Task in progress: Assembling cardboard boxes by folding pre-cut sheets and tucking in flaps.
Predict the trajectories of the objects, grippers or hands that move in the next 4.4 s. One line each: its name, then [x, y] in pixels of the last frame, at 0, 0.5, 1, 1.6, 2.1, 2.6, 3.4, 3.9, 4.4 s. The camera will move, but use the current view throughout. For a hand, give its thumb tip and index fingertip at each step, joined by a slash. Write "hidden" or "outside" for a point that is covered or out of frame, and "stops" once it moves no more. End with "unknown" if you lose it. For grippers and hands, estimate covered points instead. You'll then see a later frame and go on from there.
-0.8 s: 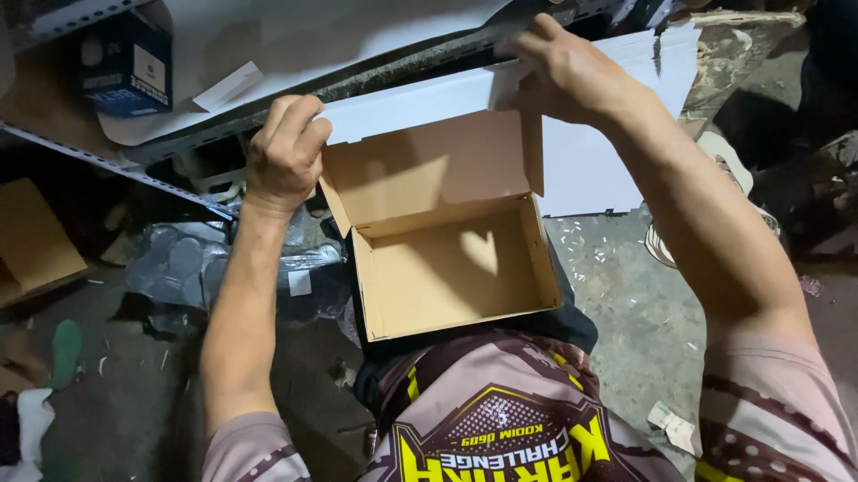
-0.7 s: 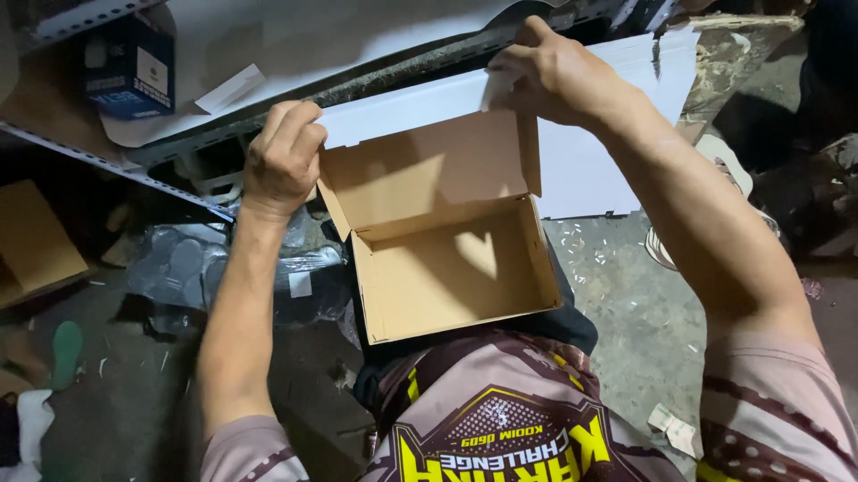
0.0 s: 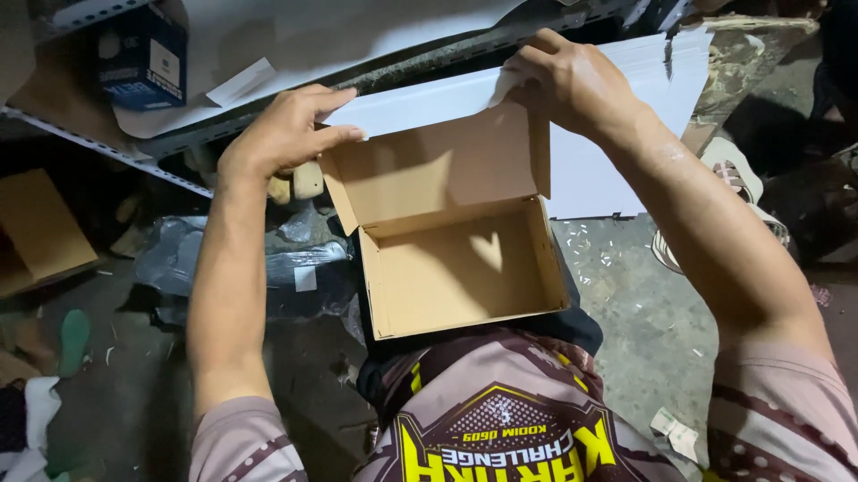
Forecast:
left hand: [357, 135]/[353, 85] [354, 141]/[357, 94] [314, 127]/[342, 99] [314, 112]/[343, 101] [317, 120]/[342, 103] [324, 109]/[345, 101] [323, 117]/[346, 100] stops
right hand: [516, 92]/[509, 70] [507, 97]/[499, 66] [507, 91]/[499, 67] [508, 108]/[495, 59] [510, 93]/[511, 69] [505, 91]/[494, 80] [509, 77]/[521, 68] [518, 73]/[510, 71] [509, 82]/[524, 62]

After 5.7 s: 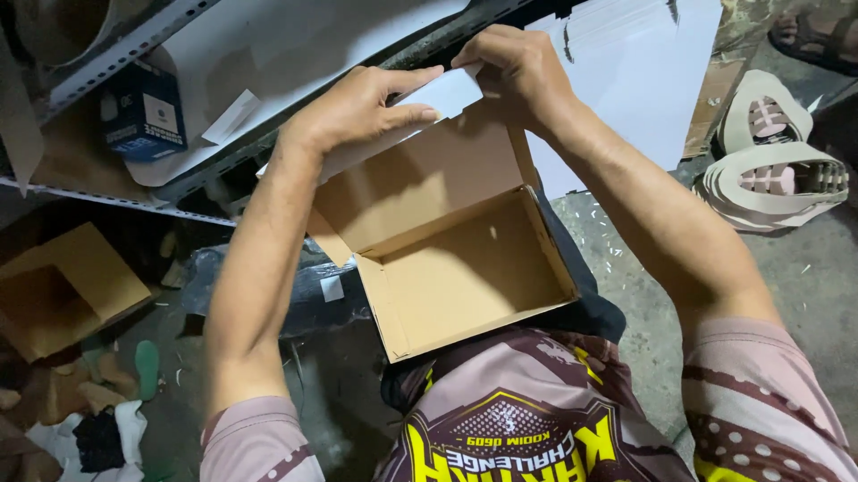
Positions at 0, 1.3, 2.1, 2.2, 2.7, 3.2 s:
left hand: [433, 119]/[444, 74] [304, 203]/[302, 125] [275, 150]/[296, 137] [271, 156]/[298, 138] [271, 160]/[298, 141] [272, 160]/[296, 133]
right hand: [478, 75]/[461, 70] [456, 117]/[437, 66] [455, 125]/[433, 73] [460, 128]/[432, 72] [474, 96]/[452, 79] [485, 91]/[454, 56]

